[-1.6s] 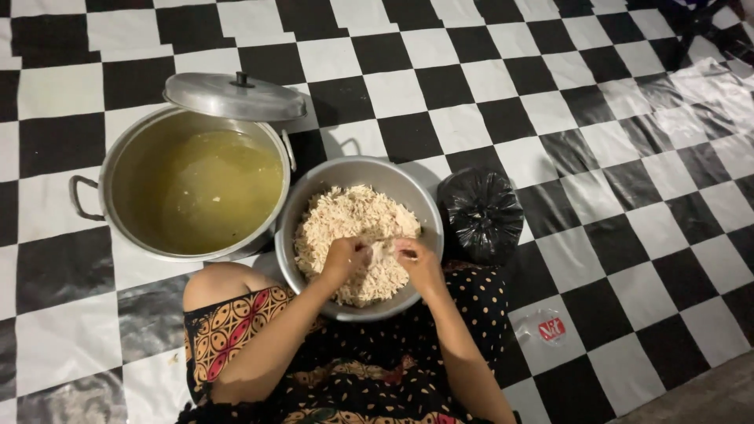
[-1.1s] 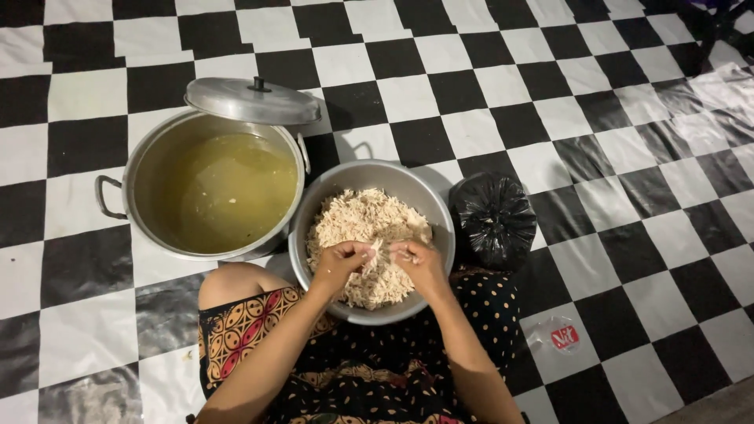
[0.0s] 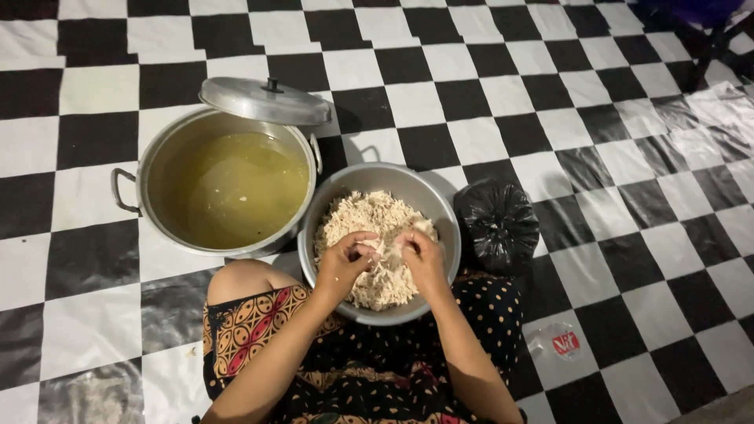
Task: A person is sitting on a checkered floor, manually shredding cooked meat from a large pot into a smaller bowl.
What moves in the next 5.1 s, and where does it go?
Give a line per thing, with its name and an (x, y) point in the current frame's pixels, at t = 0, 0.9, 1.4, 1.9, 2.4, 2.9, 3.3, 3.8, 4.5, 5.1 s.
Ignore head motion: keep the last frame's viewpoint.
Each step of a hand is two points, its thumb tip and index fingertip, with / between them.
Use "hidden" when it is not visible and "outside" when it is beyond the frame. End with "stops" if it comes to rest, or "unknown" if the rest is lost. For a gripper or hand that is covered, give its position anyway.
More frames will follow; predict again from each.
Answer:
small piece of cooked chicken: (382, 244) (370, 240) (395, 256) (385, 252) (381, 252) stops
left hand: (375, 258)/(374, 236) (367, 251)/(371, 234) (393, 264)/(390, 263) (383, 266)/(379, 259) (381, 265)/(378, 260) (379, 261)/(375, 258) (380, 265)/(378, 258) (380, 266)/(378, 254) (379, 266)/(373, 237) (378, 270)/(373, 245)
right hand: (405, 251)/(398, 243) (410, 250)/(405, 242) (406, 264)/(410, 260) (392, 263)/(395, 253) (389, 264)/(391, 253) (388, 265)/(389, 259) (391, 263)/(392, 253) (388, 266)/(388, 254) (391, 266)/(392, 253) (386, 265)/(387, 258)

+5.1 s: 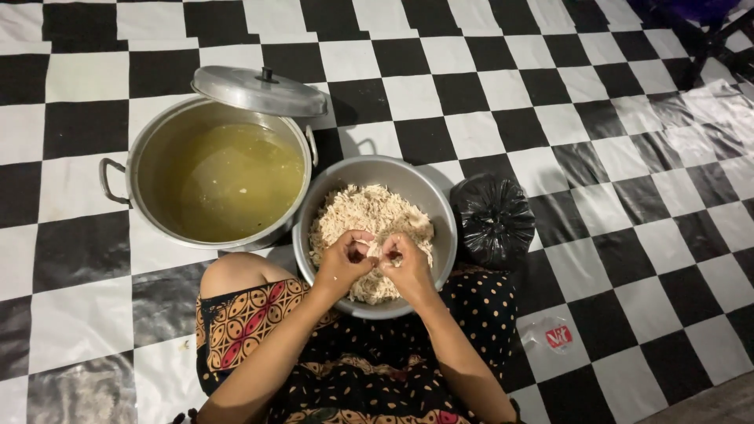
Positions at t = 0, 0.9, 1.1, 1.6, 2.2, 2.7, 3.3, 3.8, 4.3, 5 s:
small piece of cooked chicken: (373, 247) (374, 251) (375, 252) (375, 253) (375, 255) (376, 255) (377, 260) (372, 260) (425, 235) (383, 246)
left hand: (374, 264)/(369, 239) (373, 264)/(370, 245) (373, 262)/(370, 245) (367, 262)/(365, 239) (373, 267)/(371, 247) (374, 264)/(369, 244) (369, 265)/(361, 234) (369, 262)/(359, 233) (376, 264)/(375, 256) (376, 256)/(374, 253)
right hand: (382, 259)/(384, 251) (379, 260)/(380, 251) (386, 257)/(386, 251) (380, 262)/(382, 252) (382, 261)/(382, 252) (388, 254)/(386, 247) (388, 264)/(385, 256) (380, 268)/(379, 259) (430, 243)/(425, 236) (407, 251)/(406, 238)

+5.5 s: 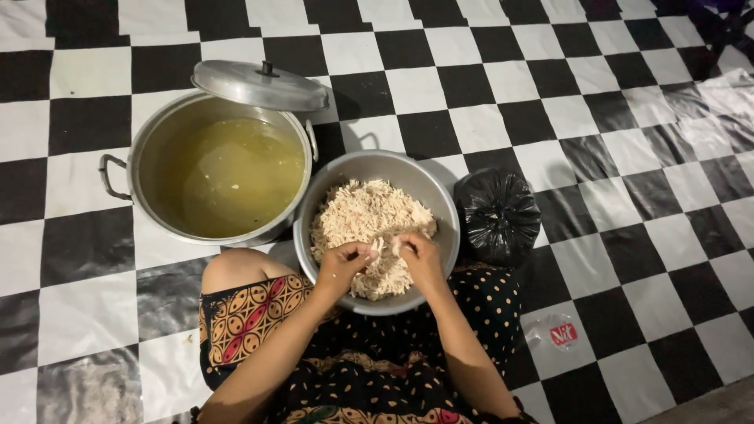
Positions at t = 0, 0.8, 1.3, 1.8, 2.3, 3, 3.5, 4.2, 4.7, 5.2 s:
small piece of cooked chicken: (379, 246) (377, 249) (427, 238) (397, 253) (383, 239) (385, 238) (378, 239) stops
left hand: (372, 258)/(372, 251) (369, 257)/(371, 250) (392, 265)/(387, 261) (390, 263)/(395, 257) (388, 255)/(384, 228) (380, 246)/(380, 233) (375, 247)/(376, 235) (374, 251)/(372, 239) (372, 250)/(370, 232) (374, 250)/(363, 219)
right hand: (403, 250)/(399, 242) (384, 249)/(384, 243) (424, 243)/(421, 234) (404, 256)/(404, 242) (390, 253)/(388, 241) (394, 250)/(388, 239) (384, 247)/(384, 240) (395, 240)/(391, 234) (384, 249)/(386, 241) (390, 252)/(387, 243)

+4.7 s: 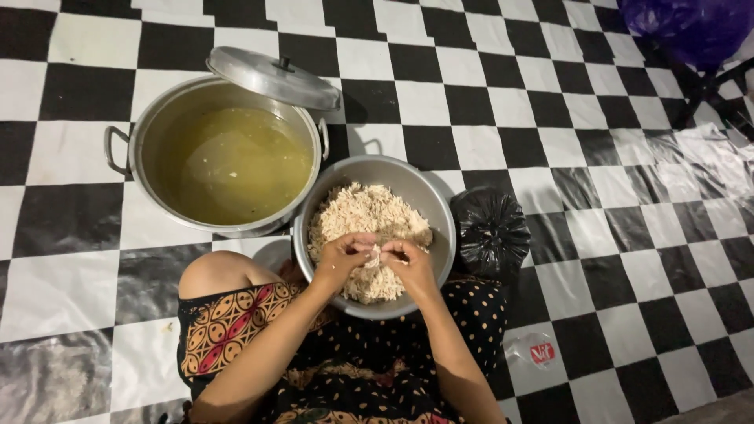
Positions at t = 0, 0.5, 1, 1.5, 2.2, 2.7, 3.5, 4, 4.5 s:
small piece of cooked chicken: (376, 252) (377, 254) (393, 253) (394, 252) (392, 259) (383, 252) (416, 245) (403, 251) (395, 243)
left hand: (372, 258)/(371, 240) (374, 258)/(365, 226) (387, 259)/(385, 220) (357, 252)/(360, 248) (356, 278)/(357, 269) (378, 260)/(374, 254) (378, 251)/(378, 242) (395, 257)/(394, 257) (384, 248)/(384, 249)
right hand: (382, 258)/(385, 251) (388, 262)/(386, 253) (395, 256)/(393, 246) (399, 262)/(392, 254) (392, 263)/(390, 258) (390, 258)/(388, 248) (420, 257)/(416, 246) (405, 263)/(404, 247) (398, 248)/(398, 235)

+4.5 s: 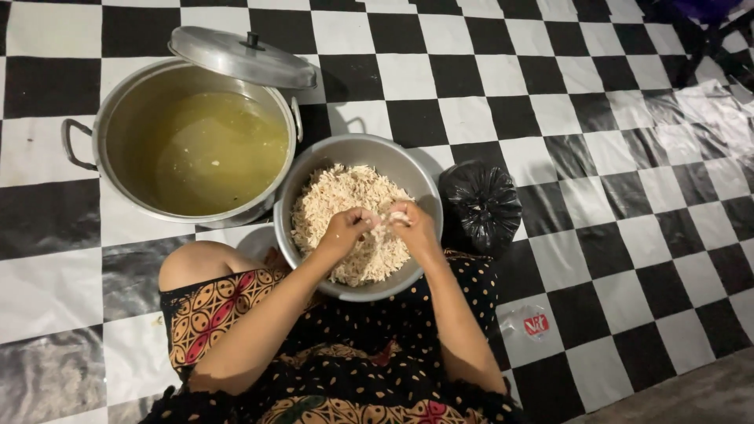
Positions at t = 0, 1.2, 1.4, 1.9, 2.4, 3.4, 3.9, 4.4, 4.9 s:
small piece of cooked chicken: (384, 220) (412, 217) (410, 205) (421, 217) (412, 213) (394, 205) hidden hidden hidden
larger chunk of cooked chicken: hidden hidden hidden hidden hidden hidden hidden (418, 210) (401, 202)
left hand: (373, 225)/(374, 226) (390, 213)/(387, 211) (406, 220)/(404, 213) (386, 223)/(388, 220) (378, 233)/(383, 232) (384, 221)/(391, 207) (372, 216)/(373, 217) (372, 211)/(373, 201) (388, 222)/(387, 216)
right hand: (388, 224)/(387, 212) (418, 232)/(411, 218) (412, 215)/(409, 208) (423, 226)/(417, 216) (414, 220)/(412, 218) (397, 217)/(398, 208) (387, 234)/(386, 226) (413, 207)/(423, 203) (396, 216)/(404, 193)

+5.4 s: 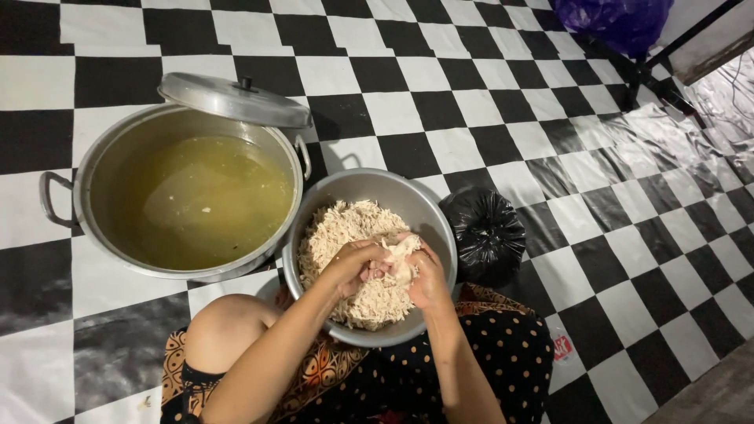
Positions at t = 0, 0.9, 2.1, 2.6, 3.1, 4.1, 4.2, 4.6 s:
larger chunk of cooked chicken: (399, 251) (392, 249) (391, 246) (392, 244) (382, 243) (384, 243) (388, 245) (364, 238)
left hand: (383, 255)/(382, 255) (392, 267)/(387, 255) (392, 259)/(389, 238) (386, 256)/(387, 238) (382, 251)/(384, 234) (377, 260)/(378, 253) (375, 252)/(376, 245) (360, 244)/(362, 239)
right hand: (406, 258)/(399, 235) (400, 259)/(399, 244) (397, 261)/(400, 245) (421, 241)/(420, 235) (411, 252)/(404, 247) (390, 254)/(388, 240) (408, 247)/(402, 236) (393, 256)/(387, 247)

